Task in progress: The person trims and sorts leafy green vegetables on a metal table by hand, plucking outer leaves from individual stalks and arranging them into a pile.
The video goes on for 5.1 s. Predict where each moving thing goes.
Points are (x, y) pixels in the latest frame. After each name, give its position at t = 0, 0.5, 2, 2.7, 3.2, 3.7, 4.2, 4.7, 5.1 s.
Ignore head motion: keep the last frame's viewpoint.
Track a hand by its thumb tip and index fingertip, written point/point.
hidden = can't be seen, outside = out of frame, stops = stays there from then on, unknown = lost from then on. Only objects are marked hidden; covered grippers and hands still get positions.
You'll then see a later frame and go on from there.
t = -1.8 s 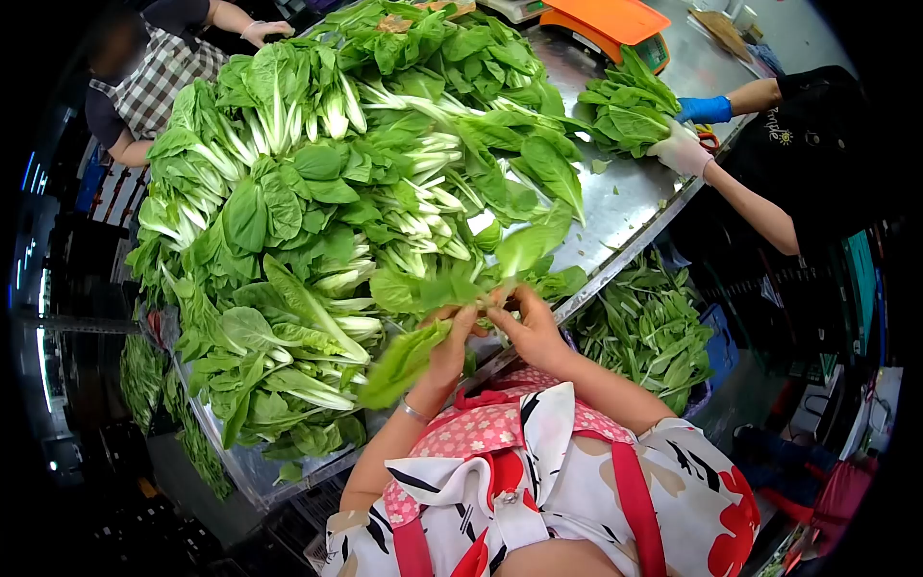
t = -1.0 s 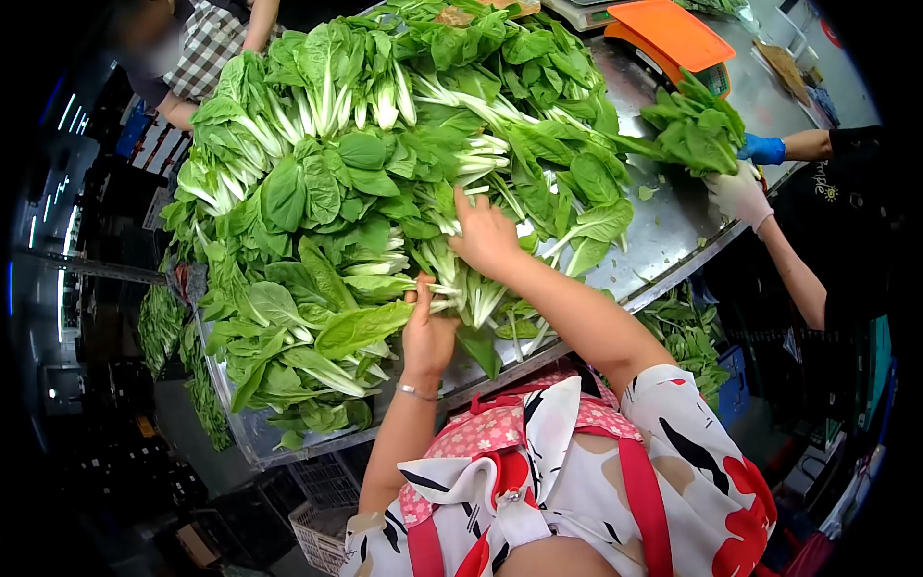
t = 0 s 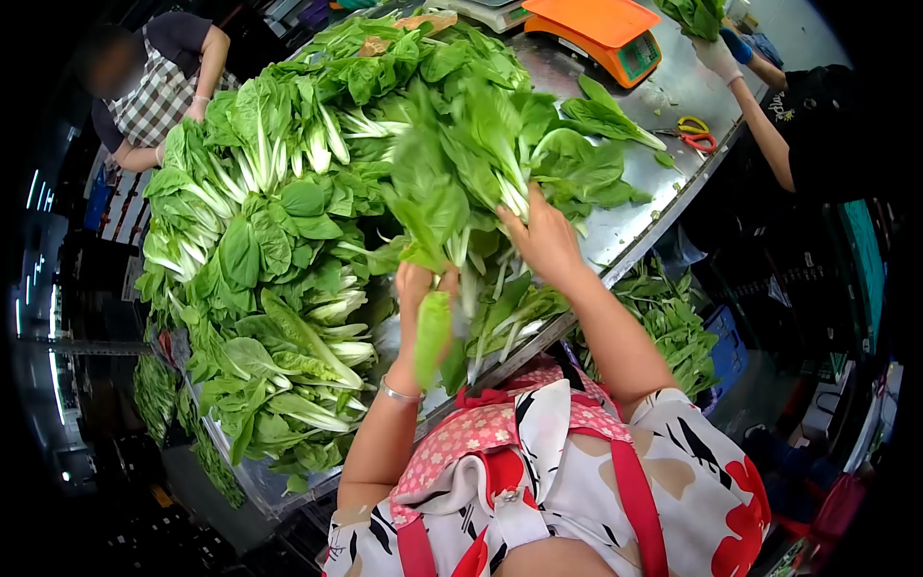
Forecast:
bunch of light green leafy stalks: (433, 329) (386, 310) (402, 299) (365, 308) (404, 284) (402, 297) (429, 303) (418, 288) (413, 294)
loose clump of bok choy: (461, 166) (472, 182) (493, 172) stops
slender bok choy stalk: hidden hidden (551, 166) (379, 257) (420, 242) (407, 263) (431, 268) (417, 266) hidden
bok choy stalk: hidden hidden hidden (550, 140) (557, 141) (550, 193) (488, 255) (455, 255) (457, 253)
left hand: (454, 282)/(444, 256) (439, 283)/(447, 282) (483, 272)/(486, 262) (428, 285)/(436, 273) (474, 278)/(474, 264) (490, 282)/(482, 276) (481, 304)/(478, 286) (465, 308)/(470, 300) (468, 323)/(470, 316)
right hand: (505, 217)/(532, 205) (502, 238)/(507, 184) (554, 227)/(555, 227) (529, 300)/(543, 298) (567, 185)/(578, 181) (547, 259)/(546, 258) (487, 322)/(495, 310) (485, 332)/(489, 324) (482, 310)/(480, 298)

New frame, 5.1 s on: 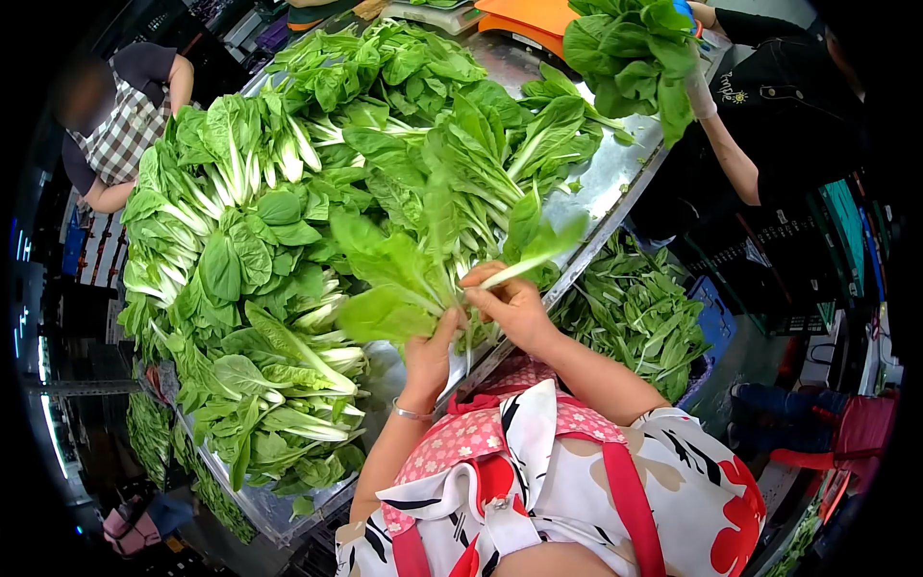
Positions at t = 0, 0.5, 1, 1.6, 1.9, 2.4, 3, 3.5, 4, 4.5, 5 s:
bunch of light green leafy stalks: (397, 288) (337, 344) (358, 303) (361, 300) (370, 278) (382, 267) (365, 314) (352, 305) (346, 318) (326, 315) (332, 325)
bok choy stalk: (437, 238) (344, 306) hidden hidden hidden hidden hidden hidden hidden hidden hidden
broad bok choy stalk: hidden hidden (481, 146) (500, 144) (507, 159) (439, 199) (445, 215) (409, 236) (398, 242) (362, 269) (378, 258)
left hand: (455, 311)/(456, 304) (400, 317)/(401, 307) (434, 294)/(437, 277) (423, 297)/(424, 282) (437, 280)/(430, 269) (466, 274)/(456, 266) (439, 313)/(430, 315) (435, 301)/(421, 303) (428, 313)/(410, 316) (395, 315)/(379, 315) (412, 305)/(408, 311)
right hand: (468, 294)/(464, 283) (475, 280)/(463, 280) (492, 265)/(492, 253) (518, 187)/(516, 198) (527, 208)/(511, 208) (477, 286)/(477, 240) (455, 295)/(457, 284) (458, 305)/(467, 299) (444, 300)/(438, 288) (462, 320)/(457, 308) (450, 283)/(443, 276)

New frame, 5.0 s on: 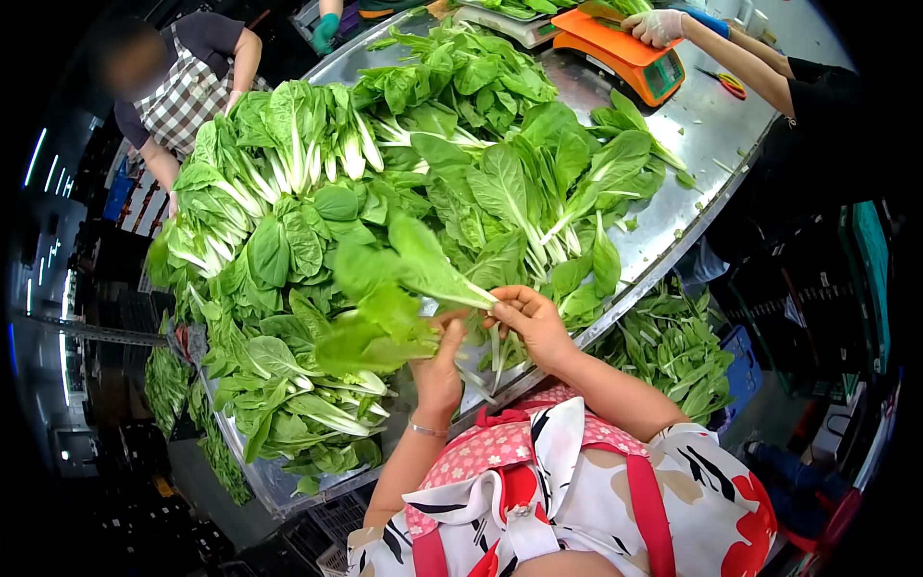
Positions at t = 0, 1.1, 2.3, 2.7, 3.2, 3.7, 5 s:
bunch of light green leafy stalks: (375, 329) (351, 317) (410, 306) (377, 317) (395, 303) (403, 300) (409, 298)
broad bok choy stalk: (430, 271) (374, 283) hidden hidden hidden hidden hidden
bok choy stalk: hidden (501, 273) (492, 273) (414, 300) (436, 260) (415, 274) (418, 271)
large bok choy stalk: hidden hidden hidden hidden hidden (557, 191) (590, 132)
left hand: (456, 322)/(451, 327) (415, 325)/(404, 306) (489, 323)/(479, 302) (459, 330)/(455, 314) (475, 329)/(466, 309) (464, 323)/(465, 307) (478, 323)/(472, 300)
right hand: (496, 307)/(491, 298) (505, 325)/(508, 316) (503, 322)/(505, 312) (501, 341)/(495, 334) (492, 317)/(496, 306) (589, 262)/(598, 260) (612, 213)/(612, 212)

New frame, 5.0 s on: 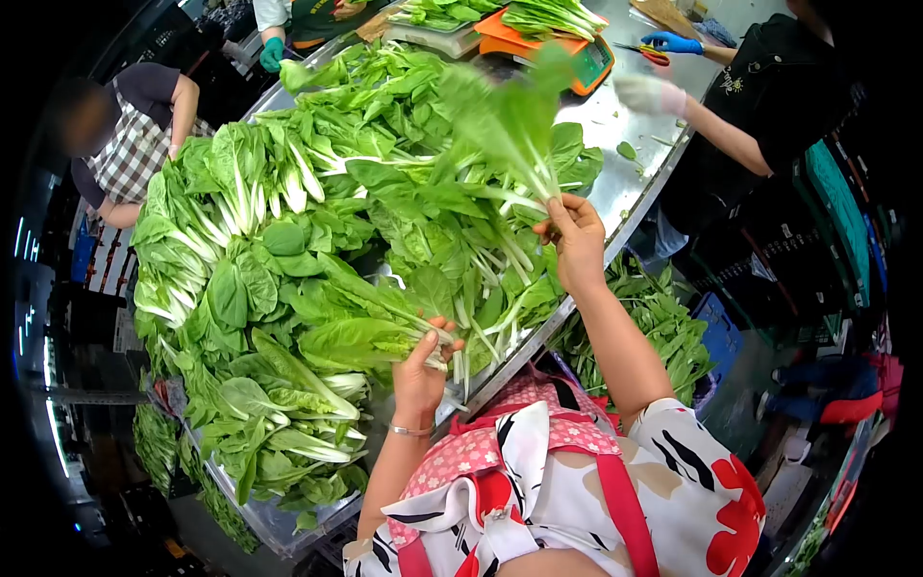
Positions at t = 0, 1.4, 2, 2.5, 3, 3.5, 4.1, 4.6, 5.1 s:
bunch of light green leafy stalks: (363, 320) (344, 332) (298, 391) (329, 365) (337, 352) (283, 381) (371, 338) (616, 100) (581, 103)
large bok choy stalk: (516, 130) (419, 271) (399, 268) (430, 242) (375, 297) (322, 332) hidden hidden hidden
plucked bok choy leaf: hidden hidden hidden (527, 241) (544, 321) (480, 244) hidden hidden hidden
left hand: (432, 334)/(424, 313) (425, 328)/(422, 319) (395, 357)/(395, 345) (429, 335)/(431, 320) (430, 333)/(415, 316) (389, 373)/(384, 355) (436, 365)/(430, 342) (544, 300)/(505, 241) (478, 310)/(461, 283)
right hand: (548, 206)/(548, 204) (490, 298)/(496, 291) (465, 302)/(468, 297) (470, 304)/(465, 301) (458, 324)/(454, 315) (448, 310)/(441, 307) (418, 394)/(419, 321) (521, 223)/(526, 200) (589, 146)/(610, 116)

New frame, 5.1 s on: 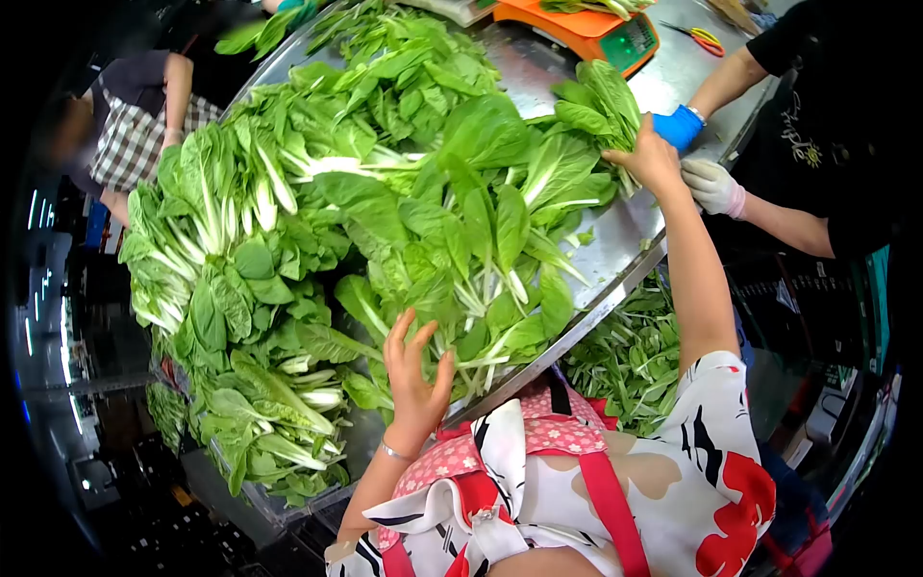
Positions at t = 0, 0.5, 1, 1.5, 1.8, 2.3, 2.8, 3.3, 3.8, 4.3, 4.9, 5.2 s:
bunch of light green leafy stalks: (606, 115) (638, 498) stops
loose clump of bok choy: (476, 216) (476, 216) (476, 216) (476, 216) (476, 216) (437, 222) (423, 175) stops
small leafy stalk: hidden (452, 248) (441, 251) (432, 318) (424, 336) hidden hidden hidden hidden hidden hidden hidden
small leafy sprig: hidden hidden hidden hidden hidden hidden hidden hidden (418, 207) (433, 243) (405, 368) (402, 358)
left hand: (448, 359)/(432, 328) (436, 397)/(401, 368) (419, 370)/(396, 340) (410, 390)/(406, 368) (430, 394)/(422, 376) (432, 331)/(391, 288) (437, 356)/(417, 313) (414, 400)/(405, 361) (457, 378)/(448, 348) (414, 369)/(407, 348) (404, 398)/(401, 386) (398, 385)/(397, 375)
right hand: (616, 153)/(647, 118) (477, 320)/(484, 306) (473, 314)/(487, 310) (472, 343)/(474, 332) (499, 298)/(524, 269) (423, 312)/(451, 257) (487, 260)/(509, 209) (480, 320)/(488, 305) (461, 243)/(464, 232) (454, 292)/(449, 279) (450, 246)/(457, 226) (450, 238)/(459, 216)

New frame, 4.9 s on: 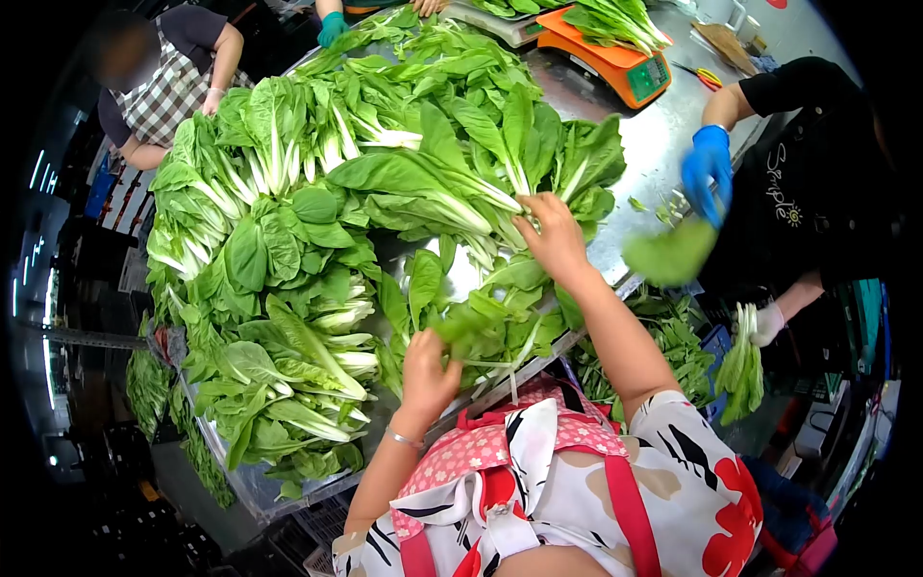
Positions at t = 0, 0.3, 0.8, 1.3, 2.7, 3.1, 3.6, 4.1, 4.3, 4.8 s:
small leafy sprig: (461, 326) (458, 317) (583, 319) hidden hidden hidden hidden hidden hidden hidden
dark-leaved bok choy stalk: (411, 195) (411, 195) hidden hidden (429, 245) (387, 250) (406, 261) (428, 262) stops
left hand: (457, 358)/(455, 345) (452, 344)/(450, 336) (530, 362)/(532, 326) (522, 351)/(528, 339) (479, 301)/(481, 290) (435, 302)/(439, 295) (457, 328)/(455, 310) (463, 323)/(463, 314) (458, 325)/(459, 317) (465, 322)/(458, 310)
right hand: (519, 214)/(525, 199) (524, 204)/(533, 188) (588, 340)/(584, 328) (609, 509)/(630, 501) (494, 310)/(498, 289) (510, 361)/(508, 351) (450, 312)/(456, 294) (470, 299)/(471, 293) (469, 301)/(478, 279) (453, 276)/(463, 262)

